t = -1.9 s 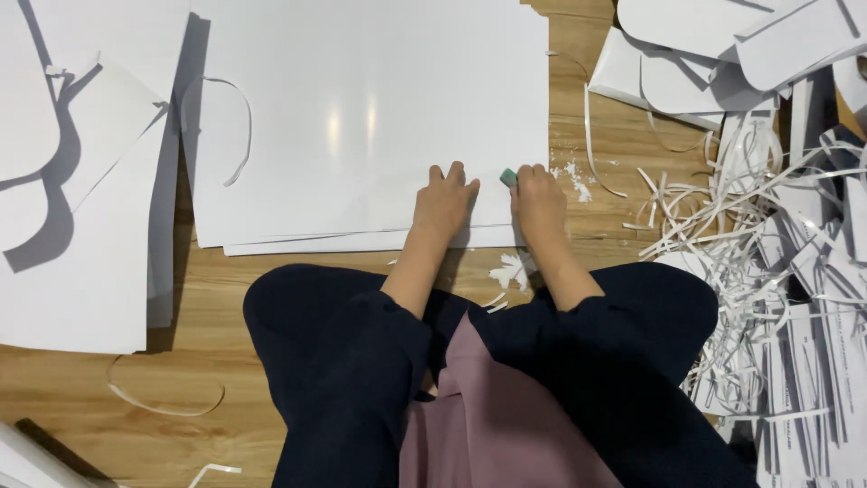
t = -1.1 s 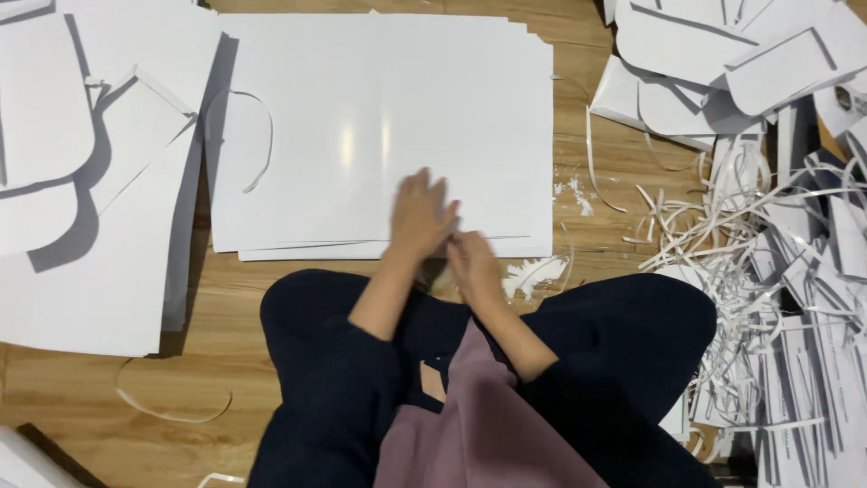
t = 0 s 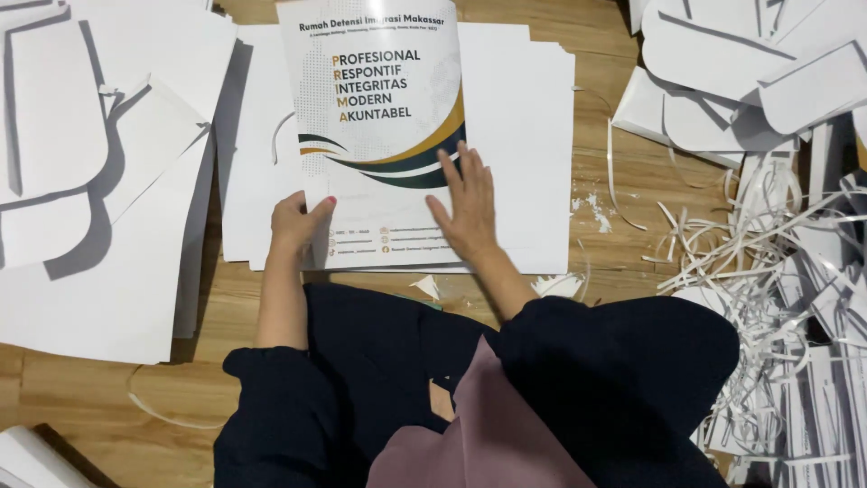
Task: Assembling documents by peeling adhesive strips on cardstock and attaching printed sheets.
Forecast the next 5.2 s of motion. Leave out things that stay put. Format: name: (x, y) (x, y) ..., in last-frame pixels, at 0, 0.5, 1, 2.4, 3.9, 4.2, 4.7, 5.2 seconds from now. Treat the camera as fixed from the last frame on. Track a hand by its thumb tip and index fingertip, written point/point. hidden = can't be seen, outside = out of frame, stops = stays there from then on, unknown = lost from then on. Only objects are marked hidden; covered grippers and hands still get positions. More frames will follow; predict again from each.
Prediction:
white folder with printed cover: (382, 133) (386, 141) (387, 140) (693, 133) hidden hidden hidden hidden
white cardstock pocket flap: (54, 108) (54, 108) (54, 108) (54, 108) (438, 239) (378, 186) (396, 182) (378, 192)
left hand: (330, 204)/(317, 206) (330, 208)/(315, 217) (333, 207)/(313, 210) (125, 164)/(48, 110) (391, 304)/(394, 292) (356, 265)/(349, 250) (373, 267)/(374, 274) (369, 269)/(371, 268)
right hand: (428, 195)/(439, 152) (430, 200)/(443, 156) (430, 200)/(443, 157) (736, 213)/(748, 191) (457, 215)/(434, 205) (384, 309)/(388, 293) (369, 295)/(372, 292) (371, 289)/(374, 290)

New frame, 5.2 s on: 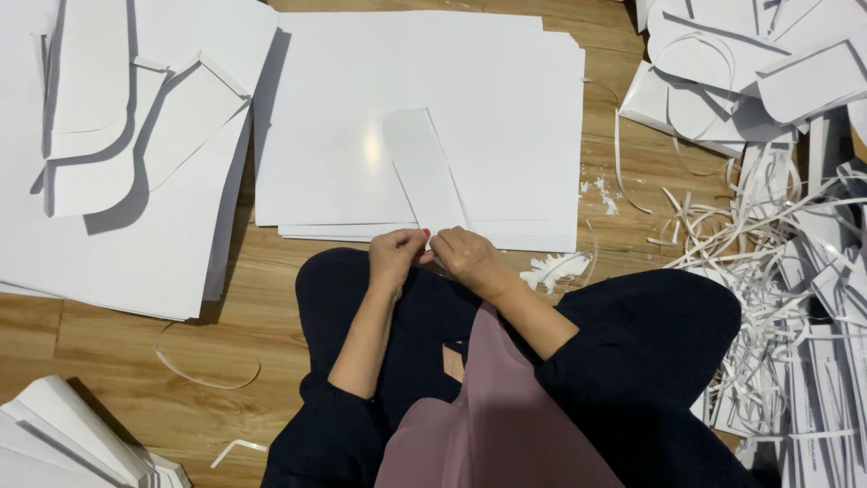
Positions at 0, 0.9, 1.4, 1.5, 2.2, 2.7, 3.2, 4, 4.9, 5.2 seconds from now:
white cardstock pocket flap: (425, 174) (430, 175) (442, 175) (456, 178) (478, 184) (475, 188) (475, 194) stops
left hand: (429, 232)/(428, 232) (426, 233)/(427, 235) (432, 229)/(433, 234) (453, 232)/(452, 237) (420, 206)/(415, 204) (422, 214)/(411, 211) stops
right hand: (435, 244)/(438, 245) (507, 207)/(509, 204) (858, 310)/(849, 311) (672, 249)/(679, 252) (555, 195)/(570, 184) (550, 195)/(558, 188) (546, 208)/(560, 187) (544, 211)/(555, 189) stops

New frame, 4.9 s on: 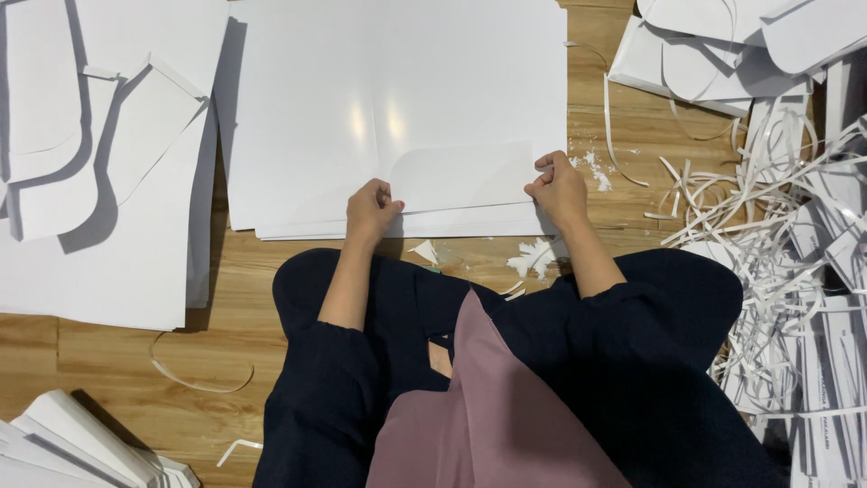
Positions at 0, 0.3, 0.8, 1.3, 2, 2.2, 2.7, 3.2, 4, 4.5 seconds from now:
white folder with printed cover: (379, 102) (379, 102) (380, 99) (382, 104) (413, 114) (483, 103) (393, 99) (419, 94) (392, 91) (390, 97)
white folder sheet: hidden hidden hidden hidden hidden (297, 127) (297, 127) (297, 127) (512, 90) (527, 68)
white cardstock pocket flap: (463, 178) (465, 177) (474, 180) (462, 180) (505, 185) (578, 150) hidden hidden hidden hidden
left hand: (397, 208)/(393, 199) (400, 207)/(391, 197) (502, 197)/(502, 160) (413, 192)/(387, 158) (492, 208)/(462, 166) (514, 214)/(518, 162) (331, 153)/(344, 160) (365, 134)/(381, 139) (325, 160)/(325, 156) (329, 159)/(323, 158)
right hand: (531, 190)/(539, 169) (530, 191)/(539, 170) (522, 184)/(538, 152) (498, 182)/(533, 156) (577, 186)/(587, 188) (668, 141)/(679, 141) (371, 235)/(359, 216) (370, 233)/(397, 177) (613, 149)/(655, 111) (444, 148)/(481, 123)

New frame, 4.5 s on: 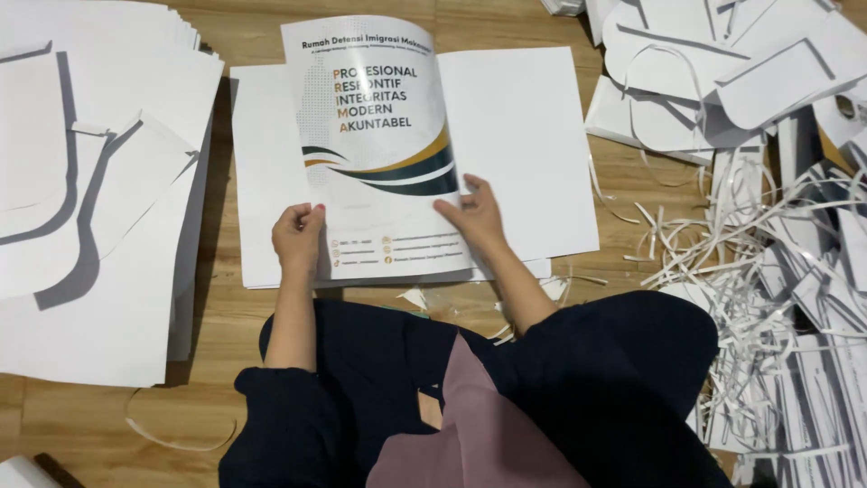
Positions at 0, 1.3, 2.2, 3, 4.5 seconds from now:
white folder with printed cover: (379, 149) (417, 154) (416, 153) (409, 151) hidden
white folder sheet: (501, 149) (501, 149) (501, 149) (501, 149) (419, 182)
left hand: (320, 210)/(314, 208) (353, 207)/(347, 210) (353, 206)/(342, 208) (432, 251)/(428, 185) (478, 272)/(464, 232)
right hand: (434, 203)/(468, 177) (445, 202)/(462, 159) (446, 202)/(461, 159) (483, 170)/(550, 128) outside

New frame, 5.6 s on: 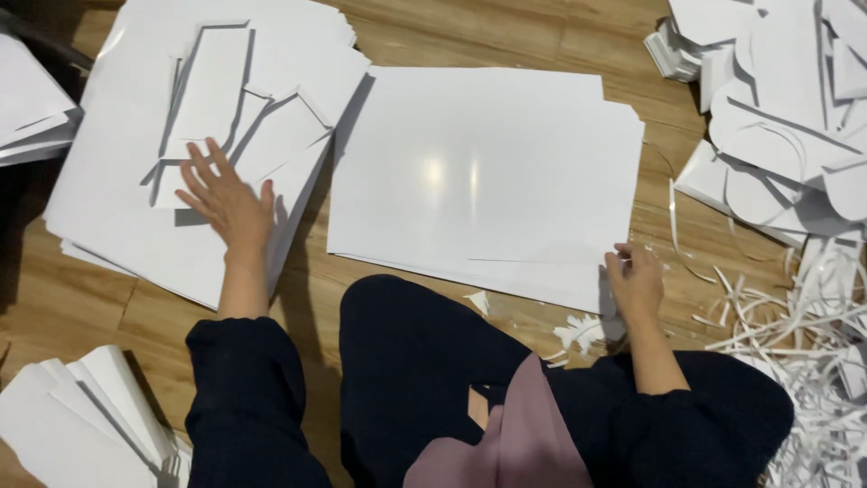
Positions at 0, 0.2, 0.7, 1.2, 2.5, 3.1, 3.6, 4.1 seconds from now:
white cardstock pocket flap: (206, 102) (206, 102) (97, 190) (519, 246) (495, 233) (509, 230) (511, 231) (498, 228)
left hand: (270, 190)/(214, 145) (211, 209)/(179, 169) (99, 251)/(103, 272) (521, 288)/(490, 244) (491, 288)/(488, 287) (494, 289)/(492, 288) (489, 280)/(489, 283) (480, 277)/(476, 286)
right hand: (609, 257)/(618, 251) (614, 254)/(620, 248) (835, 252)/(843, 242) (594, 303)/(588, 286) (501, 318)/(502, 318) (501, 320)/(501, 316) (529, 306)/(530, 306) outside

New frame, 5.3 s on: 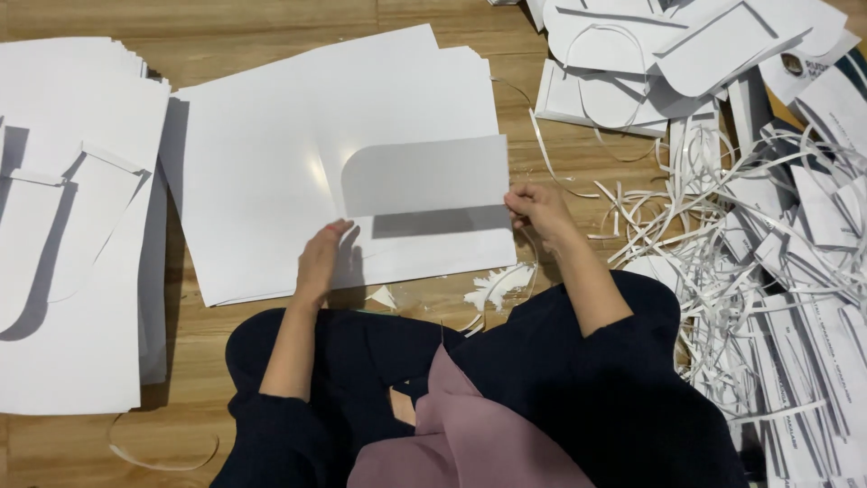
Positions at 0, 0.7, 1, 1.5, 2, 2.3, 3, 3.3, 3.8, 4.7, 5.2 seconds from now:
white cardstock pocket flap: (425, 176) (412, 194) (422, 203) (422, 206) (420, 207) (421, 207) (423, 209) (424, 209) (423, 211) (422, 202) (415, 217)
left hand: (331, 224)/(354, 224) (354, 233)/(350, 234) (367, 250)/(358, 255) (366, 252)/(358, 257) (368, 251)/(358, 257) (365, 250)/(357, 256) (366, 252)/(359, 257) (366, 253)/(360, 257) (366, 253)/(358, 255) (454, 221)/(451, 190) (387, 249)/(372, 217)
right hand: (508, 196)/(510, 197) (488, 203)/(489, 201) (492, 204)/(492, 201) (493, 209)/(494, 206) (493, 209)/(494, 208) (492, 211)/(495, 209) (493, 213)/(495, 211) (493, 214)/(495, 213) (495, 216)/(494, 212) (469, 174)/(483, 160) (442, 217)/(466, 180)

